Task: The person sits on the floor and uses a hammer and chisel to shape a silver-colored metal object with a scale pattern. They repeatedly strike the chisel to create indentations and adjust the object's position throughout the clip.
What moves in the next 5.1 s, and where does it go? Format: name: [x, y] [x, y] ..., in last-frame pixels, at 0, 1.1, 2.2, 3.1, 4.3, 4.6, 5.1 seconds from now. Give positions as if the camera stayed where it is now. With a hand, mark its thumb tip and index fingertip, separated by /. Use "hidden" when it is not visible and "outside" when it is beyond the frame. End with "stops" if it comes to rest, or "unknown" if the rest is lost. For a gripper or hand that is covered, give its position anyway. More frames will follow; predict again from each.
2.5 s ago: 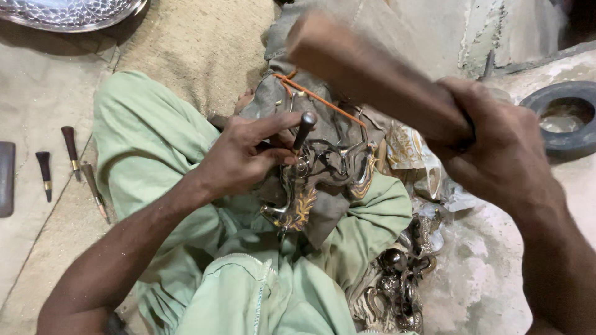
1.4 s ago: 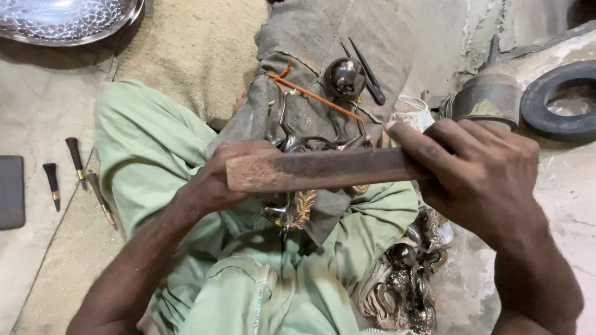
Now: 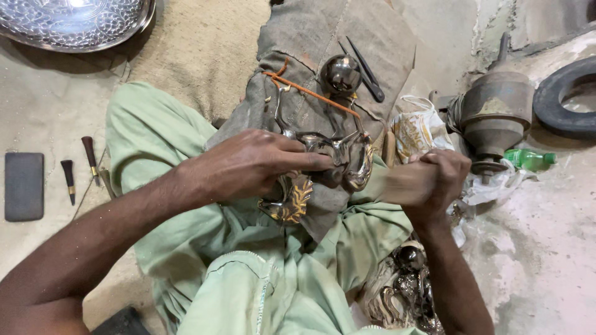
wooden mallet stick: [410, 183] [390, 86] [379, 97] [369, 116] [382, 179] [404, 207] [374, 229]
dark metal chisel: hidden [259, 144] [284, 141] [280, 157] [344, 162] [350, 179] [343, 205]
left hand: [277, 184]/[330, 162] [267, 158]/[256, 125] [290, 159]/[285, 136] [296, 166]/[273, 137] [303, 178]/[353, 149] [306, 174]/[362, 168] [306, 181]/[357, 197]
right hand: [417, 158]/[433, 156] [425, 81]/[410, 51] [431, 100]/[428, 66] [419, 112]/[412, 91] [391, 197]/[408, 182] [381, 209]/[401, 202] [370, 214]/[398, 216]

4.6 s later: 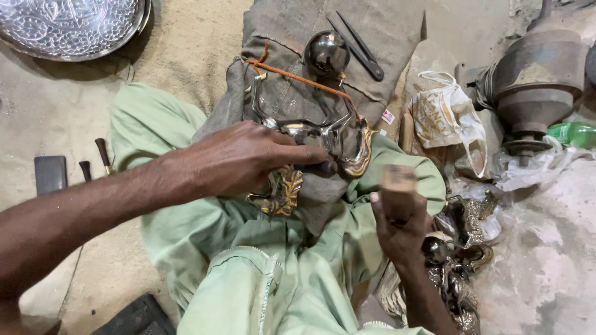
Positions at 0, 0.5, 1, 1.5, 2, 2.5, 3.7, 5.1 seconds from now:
wooden mallet stick: [399, 195] [365, 221] [371, 161] [369, 111] [339, 82] [306, 106] [323, 76] [398, 201]
dark metal chisel: [319, 167] [307, 196] [283, 134] [282, 135] [254, 138] [244, 166] [266, 135] [323, 179]
left hand: [270, 164]/[331, 154] [266, 172]/[323, 187] [272, 154]/[293, 114] [258, 151]/[285, 112] [263, 159]/[244, 122] [263, 162]/[238, 145] [268, 155]/[257, 112] [269, 167]/[334, 166]
right hand: [374, 198]/[395, 190] [363, 205]/[389, 206] [369, 184]/[391, 161] [402, 121]/[410, 96] [398, 95]/[391, 57] [364, 80]/[343, 69] [400, 114]/[394, 82] [374, 199]/[394, 191]

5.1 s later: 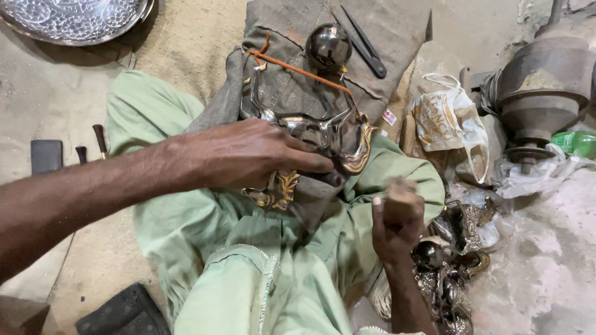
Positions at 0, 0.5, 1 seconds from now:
wooden mallet stick: [400, 205] [376, 168] [407, 124]
dark metal chisel: [324, 177] [293, 138] [293, 143]
left hand: [268, 161]/[336, 164] [281, 158]/[307, 121] [263, 158]/[299, 125]
right hand: [376, 202]/[397, 194] [368, 193]/[387, 178] [402, 140]/[425, 127]

